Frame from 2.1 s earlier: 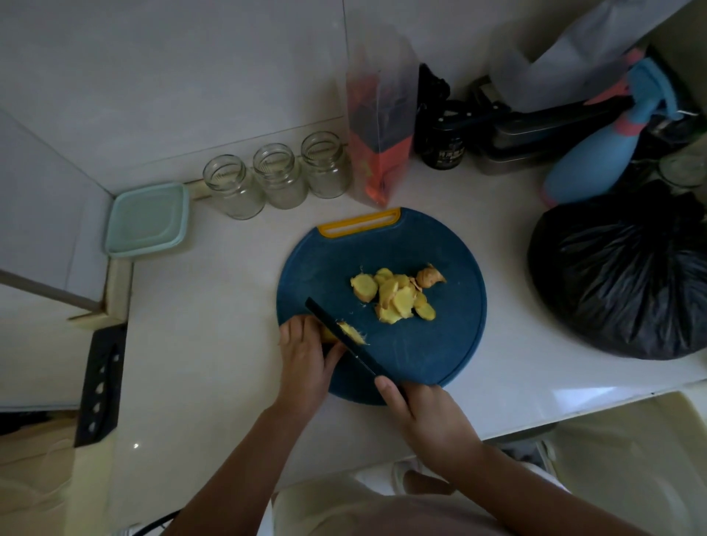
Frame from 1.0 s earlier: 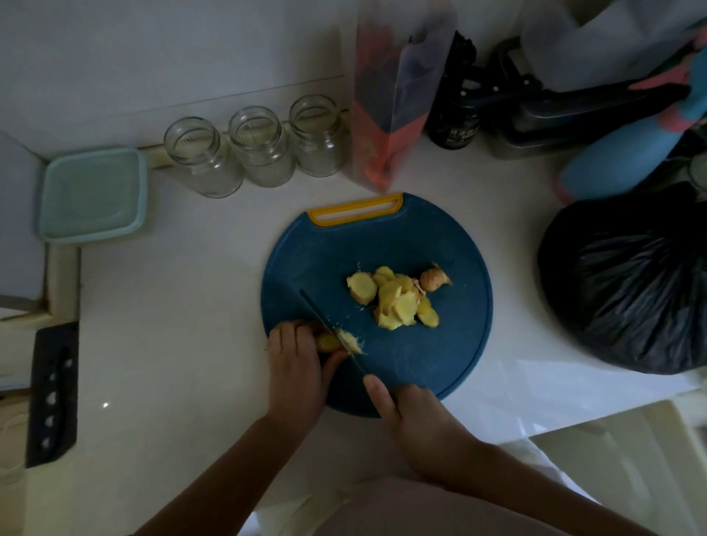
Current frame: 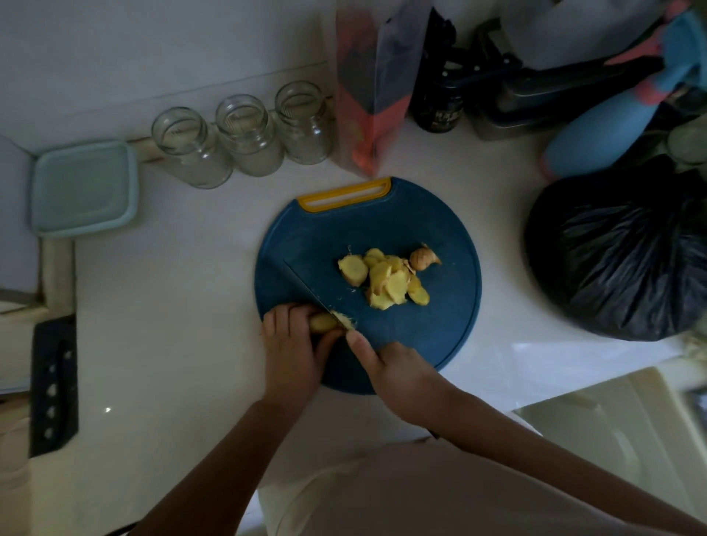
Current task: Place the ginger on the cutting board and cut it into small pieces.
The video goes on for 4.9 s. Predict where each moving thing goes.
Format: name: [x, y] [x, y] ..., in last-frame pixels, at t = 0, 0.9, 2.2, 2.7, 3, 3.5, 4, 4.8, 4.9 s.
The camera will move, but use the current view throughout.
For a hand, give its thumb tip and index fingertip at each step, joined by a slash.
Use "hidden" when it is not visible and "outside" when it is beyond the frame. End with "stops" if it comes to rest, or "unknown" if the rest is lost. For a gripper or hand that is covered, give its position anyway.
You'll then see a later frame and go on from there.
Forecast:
black kitchen knife: [339, 319] [343, 325] [340, 326] [327, 315] [311, 303] [341, 327] [312, 295] [374, 297] [361, 297]
left hand: [335, 317]/[310, 312] [335, 327]/[312, 315] [338, 326]/[318, 318] [336, 333]/[317, 330] [329, 333]/[312, 327] [334, 333]/[317, 329] [335, 338]/[315, 327] [343, 335]/[315, 321] [342, 335]/[312, 321]
right hand: [348, 334]/[368, 370] [393, 352]/[395, 301] [347, 335]/[389, 378] [330, 323]/[363, 354] [340, 321]/[339, 279] [363, 348]/[375, 315] [314, 301]/[329, 337] [373, 284]/[418, 333] [363, 297]/[411, 343]

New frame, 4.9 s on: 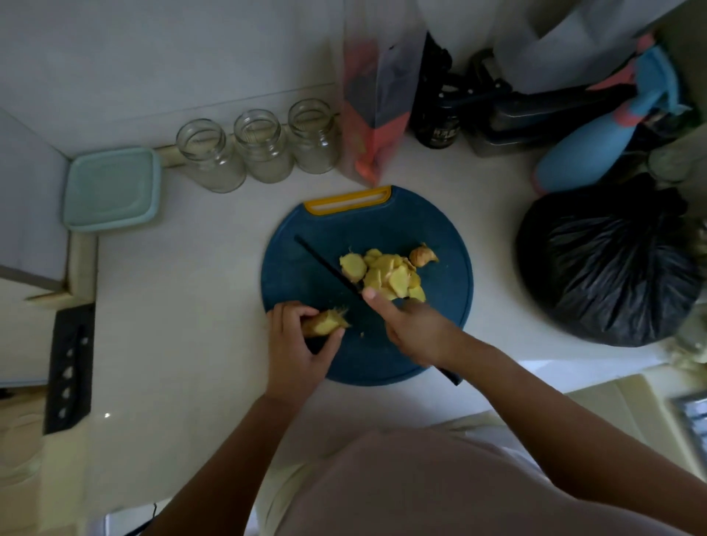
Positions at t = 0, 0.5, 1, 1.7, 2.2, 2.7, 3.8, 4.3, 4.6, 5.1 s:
black kitchen knife: [358, 290] [351, 331] [345, 336] [332, 323] [312, 307] [338, 327] [330, 313] [339, 321] [322, 311] [383, 310]
left hand: [340, 328]/[313, 315] [330, 323]/[310, 303] [328, 324]/[309, 309] [327, 323]/[312, 321] [322, 327]/[312, 320] [330, 327]/[314, 318] [324, 325]/[313, 312] [331, 330]/[317, 316] [329, 337]/[319, 318] [325, 323]/[312, 312]
right hand: [360, 290]/[402, 334] [364, 346]/[411, 380] [357, 351]/[396, 390] [336, 334]/[367, 376] [339, 328]/[348, 290] [341, 346]/[381, 360] [327, 326]/[368, 359] [361, 333]/[374, 316] [328, 320]/[365, 351] [374, 296]/[409, 343]

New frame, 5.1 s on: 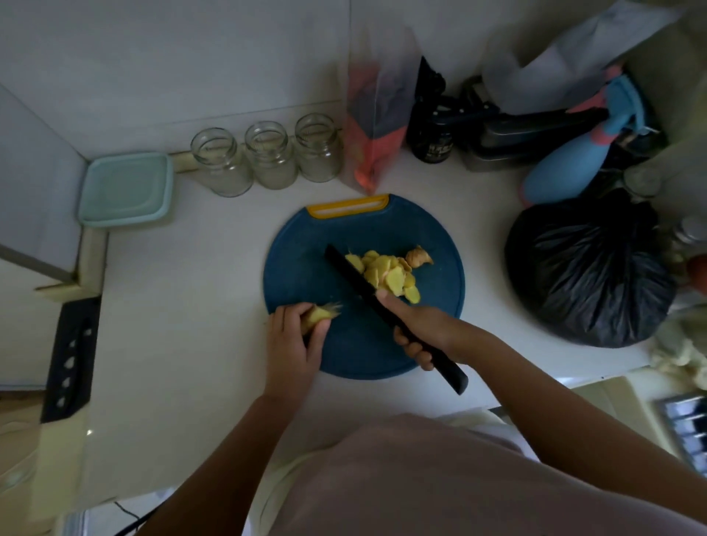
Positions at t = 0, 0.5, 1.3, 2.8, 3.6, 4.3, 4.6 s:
black kitchen knife: [379, 305] [383, 296] [376, 295] [357, 326] [344, 309] stops
right hand: [371, 291]/[403, 337] [391, 305]/[414, 326] [395, 308]/[400, 298] [370, 342]/[383, 342] [361, 328]/[369, 330] [349, 316]/[359, 319] [356, 321]/[369, 328]

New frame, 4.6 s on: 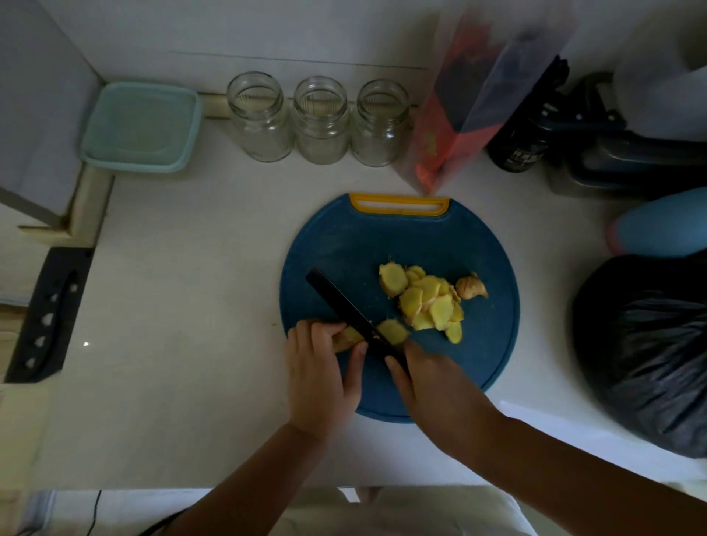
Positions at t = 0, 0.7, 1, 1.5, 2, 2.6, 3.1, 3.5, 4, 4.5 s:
black kitchen knife: [369, 333] [350, 309] [348, 305] [355, 314] [349, 312] [362, 327] [367, 325] [353, 315] [344, 303] [348, 310]
right hand: [383, 355]/[394, 362] [357, 323]/[376, 336] [363, 330]/[357, 268] [379, 339]/[384, 276] [370, 348]/[368, 276] [420, 424]/[381, 318] [405, 381]/[383, 301] [394, 376]/[365, 291] [381, 358]/[365, 281] [382, 359]/[370, 283]

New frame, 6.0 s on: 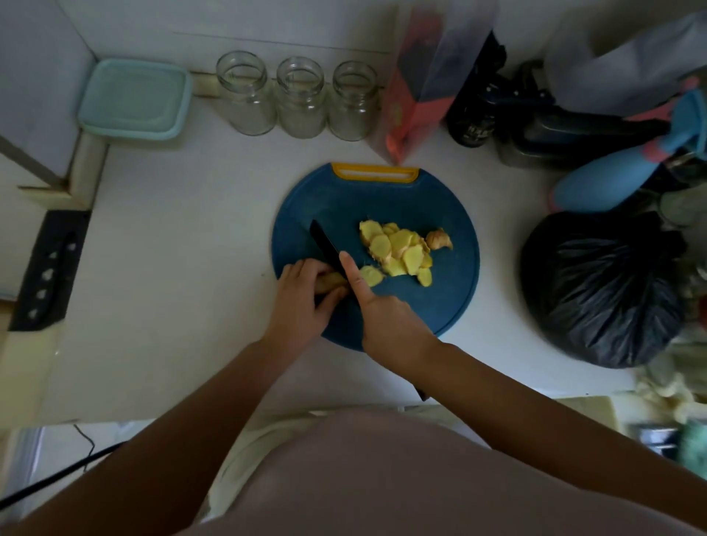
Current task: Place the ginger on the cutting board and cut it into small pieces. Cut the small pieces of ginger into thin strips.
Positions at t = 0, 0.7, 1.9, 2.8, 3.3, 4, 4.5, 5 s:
black kitchen knife: [344, 269] [333, 262] [410, 251] [346, 293] [345, 293] [330, 285] [323, 276] [308, 265]
piece of ginger root: [328, 283] [326, 287] [323, 283] [329, 285] [330, 284] [330, 282] [330, 279] [328, 267]
left hand: [344, 288]/[329, 279] [336, 296]/[327, 285] [327, 298]/[322, 273] [329, 300]/[319, 287] [328, 301]/[319, 289] [327, 299]/[318, 293] [326, 302]/[315, 295] [322, 310]/[318, 303]
right hand: [372, 321]/[354, 246] [356, 304]/[343, 233] [412, 269]/[411, 217] [356, 310]/[370, 309] [355, 307]/[365, 309] [353, 303]/[350, 302] [332, 294]/[339, 291] [317, 275]/[326, 275]

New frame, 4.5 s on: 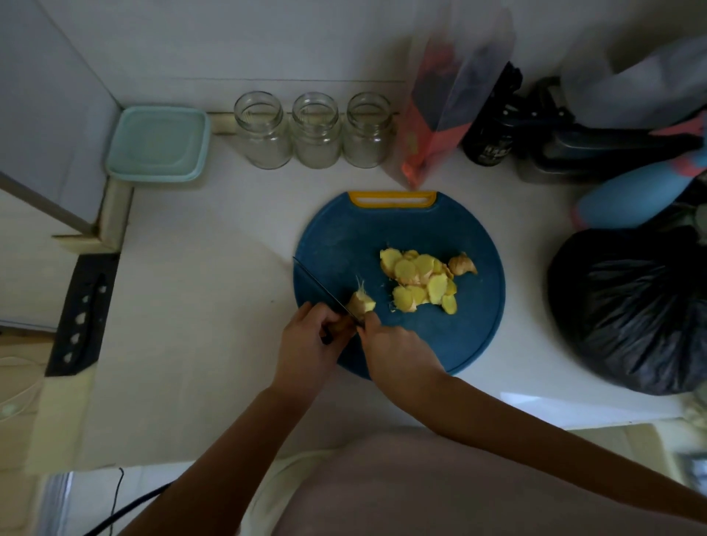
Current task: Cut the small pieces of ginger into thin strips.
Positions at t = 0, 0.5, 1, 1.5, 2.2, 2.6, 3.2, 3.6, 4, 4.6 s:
black kitchen knife: [346, 309] [331, 299] [407, 293] [395, 310] [404, 324] [401, 322] [393, 308] [399, 320] [395, 320] [386, 315]
piece of ginger root: [353, 313] [351, 302] [367, 311] [376, 309] [377, 310] [375, 309] [369, 309] stops
left hand: [349, 335]/[339, 328] [346, 343]/[342, 337] [334, 281]/[327, 256] [388, 312]/[370, 309] [386, 313]/[366, 303] [384, 315]/[372, 309] [375, 315]/[362, 306] stops
right hand: [357, 328]/[362, 322] [340, 309]/[349, 307] [414, 307]/[426, 327] [404, 330]/[409, 335] [411, 345]/[416, 357] [406, 339]/[411, 355] [395, 318]/[401, 331] [406, 335]/[408, 347] [401, 337]/[405, 348] [388, 333]/[393, 343]

